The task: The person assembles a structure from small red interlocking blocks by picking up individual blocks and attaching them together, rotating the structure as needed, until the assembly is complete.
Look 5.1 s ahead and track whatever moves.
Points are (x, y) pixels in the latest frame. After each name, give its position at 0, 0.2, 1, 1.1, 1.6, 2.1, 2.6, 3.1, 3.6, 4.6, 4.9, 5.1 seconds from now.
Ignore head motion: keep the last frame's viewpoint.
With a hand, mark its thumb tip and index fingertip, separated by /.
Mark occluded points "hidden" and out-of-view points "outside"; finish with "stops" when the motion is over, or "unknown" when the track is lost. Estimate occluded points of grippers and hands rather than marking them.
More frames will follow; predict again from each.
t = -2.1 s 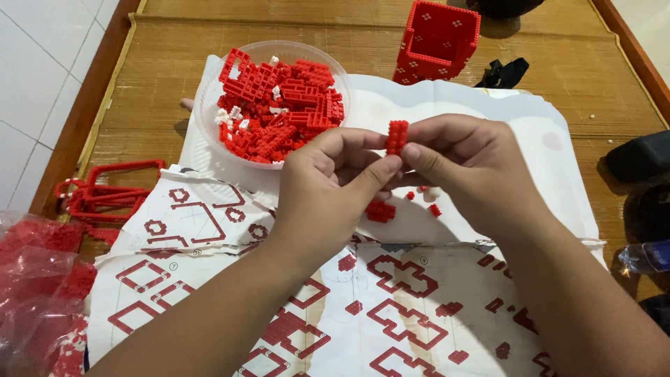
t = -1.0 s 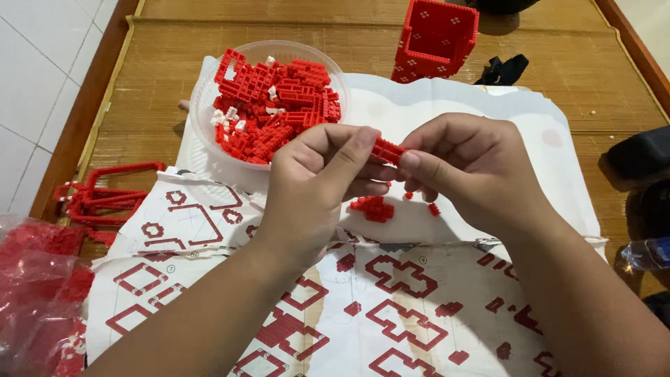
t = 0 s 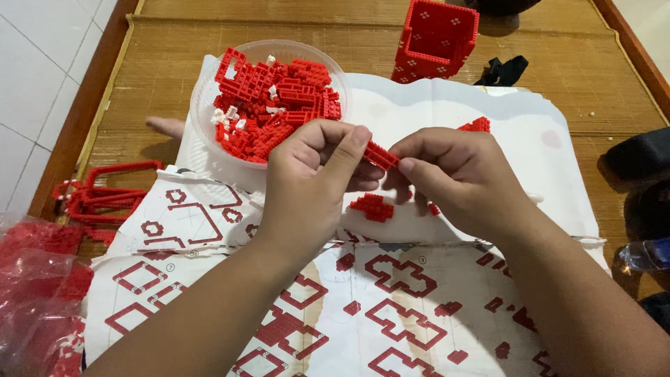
narrow red block piece: (379, 156) (385, 159) (393, 147) (391, 147) (396, 149) (380, 153) (388, 148) (395, 152) (384, 144) (402, 151) (392, 146) (392, 146)
left hand: (363, 131)/(366, 143) (370, 139)/(379, 144) (383, 152)/(383, 128) (382, 151)/(381, 127) (388, 153)/(391, 146) (371, 149)/(381, 125) (387, 156)/(382, 137) (393, 163)/(390, 148) (380, 146)/(381, 140) (397, 159)/(394, 151) (385, 155)/(387, 143) (389, 158)/(390, 143)
right hand: (402, 162)/(383, 169) (394, 163)/(379, 169) (401, 153)/(392, 146) (399, 153)/(393, 147) (399, 149)/(399, 147) (392, 166)/(387, 144) (401, 158)/(388, 154) (397, 161)/(397, 156) (390, 162)/(386, 144) (399, 149)/(406, 148) (396, 143)/(396, 142) (399, 146)/(398, 141)

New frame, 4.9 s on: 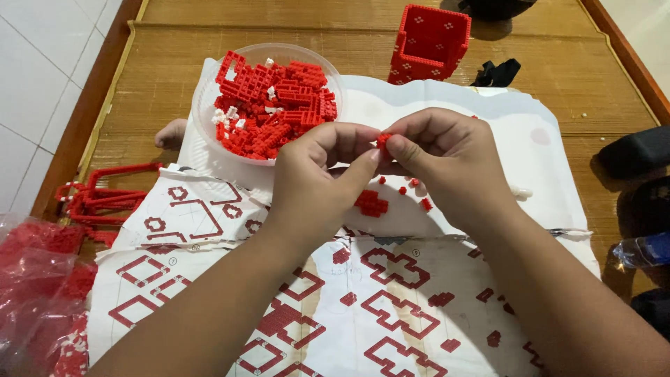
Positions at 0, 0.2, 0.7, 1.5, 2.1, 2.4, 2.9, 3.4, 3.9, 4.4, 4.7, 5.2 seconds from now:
narrow red block piece: (383, 143) (383, 144) (383, 145) (381, 146) (382, 142) (398, 154) (402, 166) (403, 164) (376, 133) hidden hidden hidden
left hand: (376, 153)/(379, 141) (380, 154)/(382, 140) (372, 145)/(379, 134) (373, 152)/(381, 142) (375, 147)/(382, 127) (387, 160)/(384, 124) (388, 170)/(393, 153) (391, 168)/(394, 152) (373, 145)/(369, 132) (233, 102)/(240, 79) (270, 126)/(281, 123) (283, 131)/(274, 132)
right hand: (387, 141)/(388, 140) (390, 144)/(390, 139) (389, 149)/(385, 137) (387, 153)/(386, 144) (387, 156)/(388, 140) (402, 155)/(404, 139) (404, 164)/(416, 155) (409, 158)/(421, 160) (410, 145)/(403, 135) (388, 155)/(388, 157) (384, 160)/(385, 163) (375, 171)/(379, 172)

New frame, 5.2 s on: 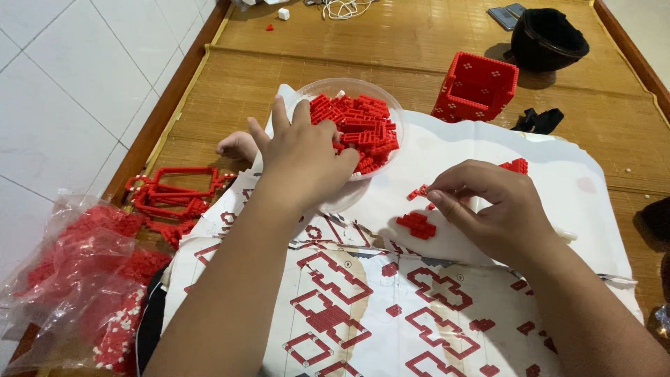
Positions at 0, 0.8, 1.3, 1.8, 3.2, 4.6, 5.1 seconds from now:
stepped red block assembly: (416, 224) (416, 224) (416, 224) (420, 222) (436, 177) stops
small red block: hidden hidden (446, 179) (482, 148) (456, 170) (447, 174) (451, 171)
left hand: (351, 151)/(338, 151) (353, 145)/(342, 160) (443, 168)/(429, 180) (406, 233)/(404, 222) (443, 181)/(444, 171) (440, 171)/(443, 167) (427, 159)/(446, 163)
right hand: (430, 194)/(433, 196) (430, 197)/(431, 201) (446, 200)/(449, 160) (486, 155)/(499, 153) (455, 173)/(458, 160) (454, 183)/(452, 155) (450, 182)/(462, 148)

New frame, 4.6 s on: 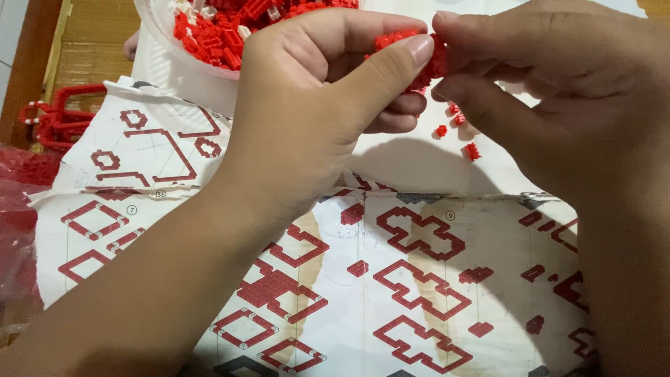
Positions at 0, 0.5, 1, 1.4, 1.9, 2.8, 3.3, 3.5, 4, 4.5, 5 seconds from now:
stepped red block assembly: (408, 58) (413, 57) (420, 74) (423, 74) (424, 76) (426, 74) (427, 74) (427, 78) (426, 83) (395, 77) (390, 67)
small red block: (439, 57) (446, 49) (446, 74) (449, 72) (448, 74) (450, 73) (449, 74) (446, 76) (442, 83) (452, 82) (463, 80)
left hand: (425, 45)/(433, 38) (400, 20)/(437, 31) (402, 40)/(436, 49) (408, 44)/(440, 48) (411, 49)/(443, 53) (412, 47)/(445, 47) (416, 53)/(443, 51) (416, 53)/(447, 51) (420, 59)/(445, 57) (425, 78)/(434, 58) (438, 75)/(440, 49)
right hand: (449, 72)/(450, 16) (443, 71)/(467, 3) (436, 94)/(456, 39) (433, 93)/(453, 43) (431, 90)/(446, 46) (433, 84)/(445, 50) (434, 86)/(447, 51) (433, 84)/(445, 56) (431, 95)/(445, 60) (427, 88)/(437, 61) (433, 78)/(440, 47)

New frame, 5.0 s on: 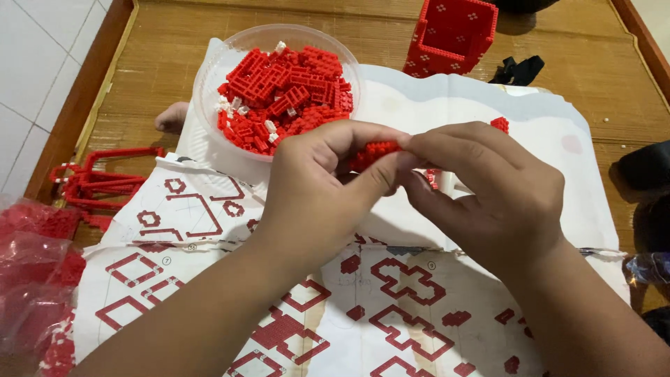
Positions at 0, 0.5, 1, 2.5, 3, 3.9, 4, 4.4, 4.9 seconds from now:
stepped red block assembly: (377, 154) (399, 170) (422, 175) (402, 156) (401, 162) stops
left hand: (410, 159)/(411, 142) (427, 189)/(428, 152) (425, 185)/(437, 150) (419, 164)/(424, 138) (392, 147)/(420, 143) (396, 149)/(424, 141) (396, 148)/(423, 142) stops
right hand: (408, 159)/(410, 142) (414, 198)/(428, 137) (417, 198)/(441, 156) (402, 173)/(426, 147) (416, 180)/(424, 145) (416, 183)/(431, 144) (416, 184)/(429, 147) (404, 180)/(424, 151) (406, 180)/(424, 154)

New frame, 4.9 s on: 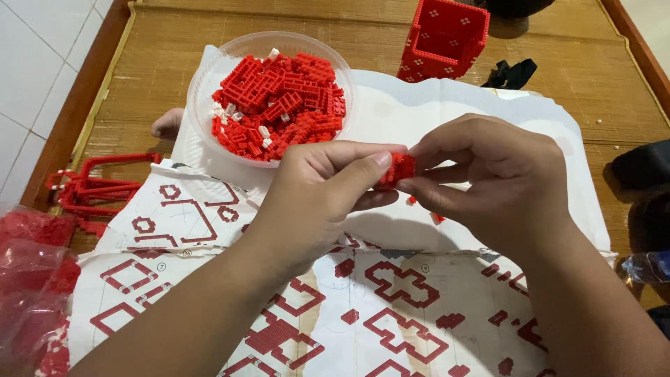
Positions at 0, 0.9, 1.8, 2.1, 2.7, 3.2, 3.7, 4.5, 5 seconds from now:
stepped red block assembly: (396, 170) (395, 173) (389, 170) (389, 169) (415, 168) (411, 163) (405, 161) (406, 166) (388, 148)
small red block: (409, 167) (407, 170) hidden hidden (435, 161) (435, 158) (433, 160) (429, 166) (407, 161)
left hand: (387, 157)/(411, 149) (389, 161)/(412, 154) (397, 164)/(409, 154) (401, 164)/(412, 151) (406, 176)/(435, 144) (387, 164)/(418, 138) (398, 177)/(415, 134) (412, 190)/(414, 146) (397, 158)/(410, 123)
right hand: (399, 185)/(415, 159) (398, 184)/(410, 164) (399, 182)/(402, 156) (398, 182)/(410, 139) (431, 166)/(442, 142) (422, 163)/(443, 140) (423, 178)/(445, 140) (415, 167)/(439, 151) (415, 189)/(424, 147)

